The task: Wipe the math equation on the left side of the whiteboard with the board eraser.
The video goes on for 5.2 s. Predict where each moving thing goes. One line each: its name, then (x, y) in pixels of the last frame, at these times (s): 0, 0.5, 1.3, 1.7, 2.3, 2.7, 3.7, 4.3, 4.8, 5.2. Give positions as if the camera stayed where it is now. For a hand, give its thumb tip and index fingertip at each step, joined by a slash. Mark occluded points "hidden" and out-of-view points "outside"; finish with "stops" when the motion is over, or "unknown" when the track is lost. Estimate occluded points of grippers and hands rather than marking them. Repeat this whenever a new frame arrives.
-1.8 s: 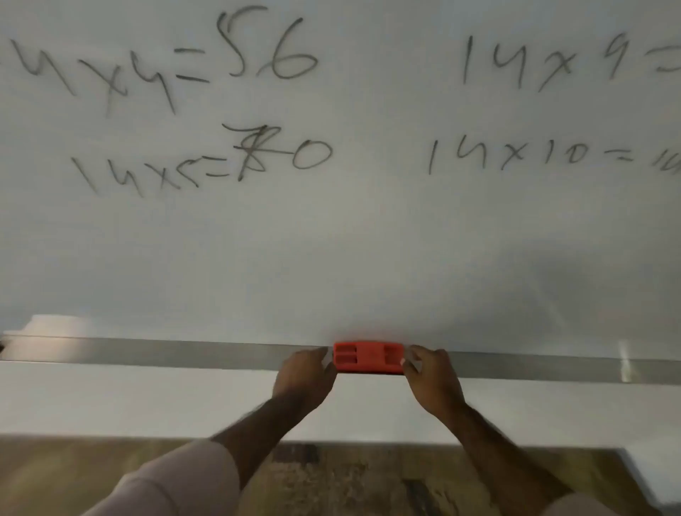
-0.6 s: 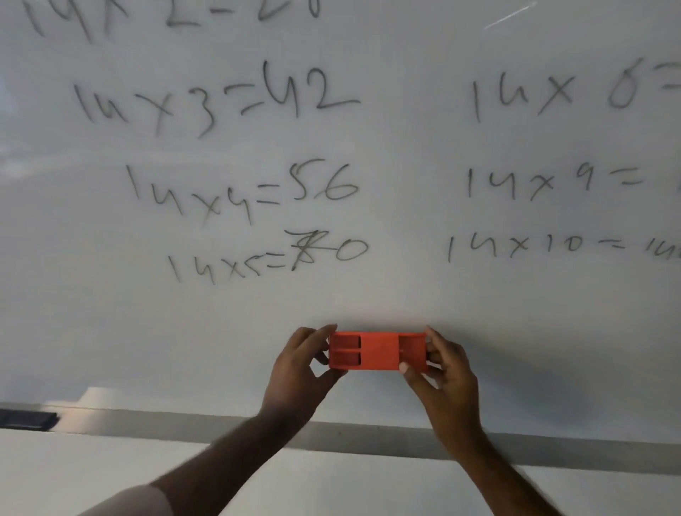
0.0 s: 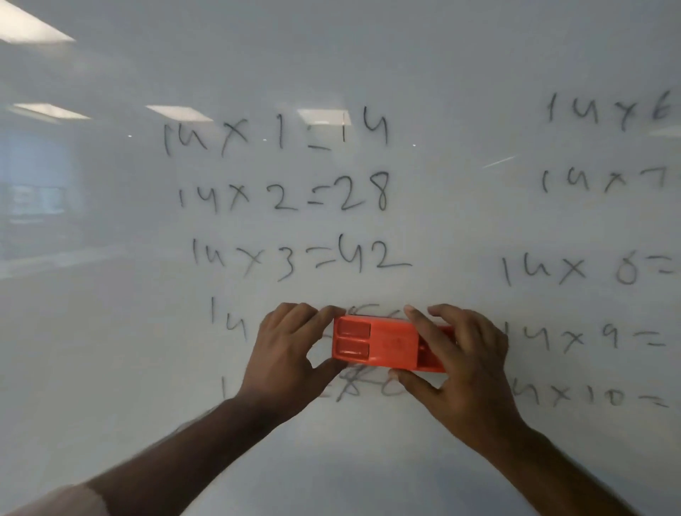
red board eraser: (392, 344) (321, 216) (186, 91) (202, 111) (228, 91) (299, 111) (392, 175) (372, 161) (315, 161) (293, 190)
left hand: (350, 355)/(335, 315) (254, 224)/(235, 167) (136, 148)/(120, 104) (133, 147)/(114, 103) (147, 157)/(127, 109) (151, 165)/(133, 118) (153, 180)/(134, 133) (151, 184)/(133, 136) (151, 192)/(129, 144) (150, 206)/(129, 160)
right hand: (391, 371)/(414, 309) (328, 235)/(336, 183) (204, 122)/(202, 64) (219, 130)/(213, 74) (247, 126)/(247, 67) (313, 132)/(317, 75) (405, 185)/(411, 134) (376, 183)/(388, 130) (331, 180)/(334, 126) (306, 208)/(310, 159)

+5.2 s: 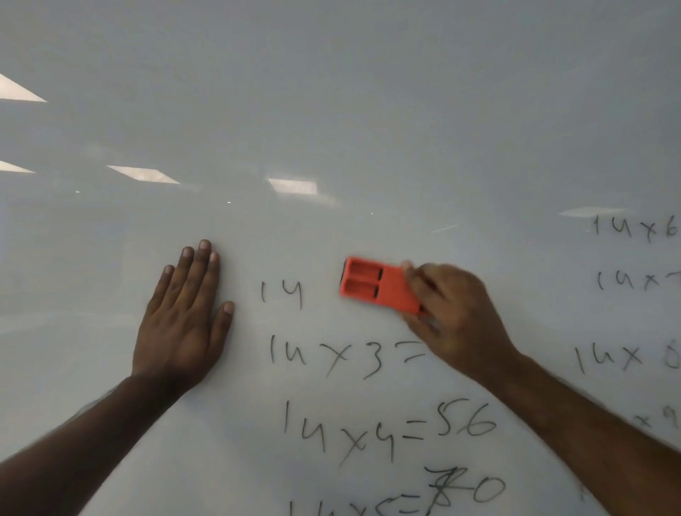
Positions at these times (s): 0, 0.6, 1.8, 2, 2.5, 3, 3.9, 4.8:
red board eraser: (389, 286) (336, 265) (374, 301) (400, 388) (448, 386) (480, 454) (462, 415) (414, 477)
left hand: (222, 298)/(201, 250) (224, 344)/(200, 299) (234, 367)/(210, 314) (247, 347)/(224, 294) (253, 343)/(229, 295) (247, 362)/(225, 315) (245, 389)/(227, 341) (242, 393)/(223, 343)
right hand: (403, 304)/(410, 259) (354, 284)/(359, 236) (387, 324)/(397, 278) (423, 395)/(415, 352) (476, 392)/(476, 350) (503, 463)/(495, 421) (475, 445)/(478, 402) (440, 466)/(419, 439)

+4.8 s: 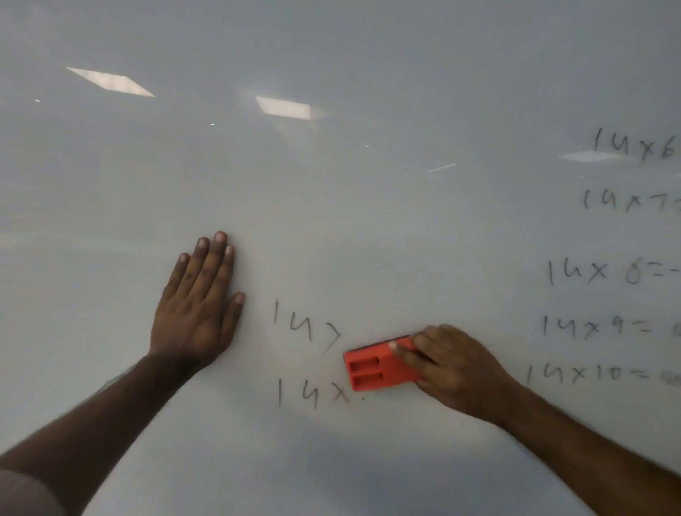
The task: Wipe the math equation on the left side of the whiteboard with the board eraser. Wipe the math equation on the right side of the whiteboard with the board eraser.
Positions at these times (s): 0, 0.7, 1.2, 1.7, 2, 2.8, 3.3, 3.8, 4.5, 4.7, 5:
red board eraser: (389, 362) (358, 311) (363, 410) (377, 418) (504, 278) outside outside outside outside outside outside
left hand: (234, 288)/(213, 241) (228, 286)/(214, 242) (225, 290)/(213, 244) (229, 293)/(214, 247) (289, 275)/(272, 223) (512, 173)/(505, 119) (476, 180)/(472, 130) (463, 206)/(459, 158) (452, 218)/(453, 174) (453, 219)/(453, 175) (467, 219)/(468, 175)
right hand: (413, 355)/(396, 332) (373, 310)/(373, 276) (384, 398)/(363, 383) (409, 405)/(389, 390) (517, 297)/(525, 255) outside outside outside outside outside outside

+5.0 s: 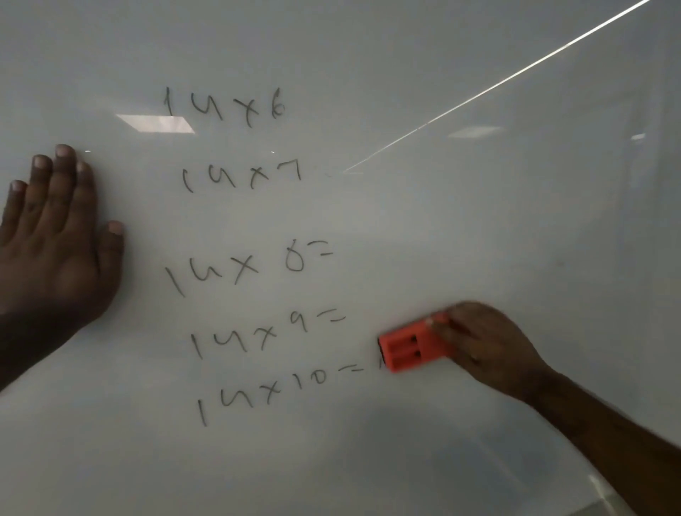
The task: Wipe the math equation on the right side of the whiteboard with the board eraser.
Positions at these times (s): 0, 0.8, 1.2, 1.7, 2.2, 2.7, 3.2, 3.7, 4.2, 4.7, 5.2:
red board eraser: (424, 342) (391, 352) (358, 383) (276, 388) (300, 357) (282, 317) (309, 315) (214, 340) (260, 260) (308, 180) (311, 168)
left hand: (104, 228)/(70, 172) (105, 225)/(72, 170) (105, 242)/(69, 183) (104, 245)/(66, 189) (102, 257)/(66, 202) (104, 261)/(69, 204) (100, 265)/(67, 208) (92, 264)/(57, 207) (58, 209)/(8, 151) (63, 173)/(17, 106) (58, 187)/(23, 121)
right hand: (444, 334)/(431, 310) (409, 353)/(400, 326) (380, 377)/(363, 354) (289, 393)/(278, 365) (321, 355)/(311, 326) (290, 329)/(284, 291) (328, 319)/(318, 281) (250, 336)/(228, 296) (270, 283)/(279, 235) (304, 201)/(322, 150) (315, 192)/(333, 140)

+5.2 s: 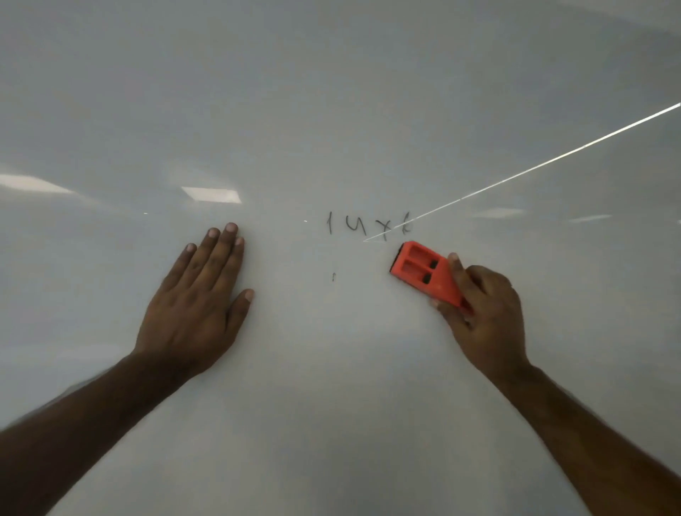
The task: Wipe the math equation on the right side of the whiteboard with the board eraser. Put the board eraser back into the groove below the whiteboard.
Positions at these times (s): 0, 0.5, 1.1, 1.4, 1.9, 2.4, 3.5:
red board eraser: (434, 276) (351, 314) (330, 281) (434, 230) (433, 471) outside outside
left hand: (244, 285)/(227, 234) (246, 266)/(226, 216) (239, 268)/(216, 219) (235, 274)/(211, 224) (244, 345)/(221, 290) outside outside
right hand: (437, 296)/(455, 255) (370, 322)/(374, 276) (346, 299)/(354, 251) (434, 250)/(460, 209) (437, 495)/(437, 435) outside outside

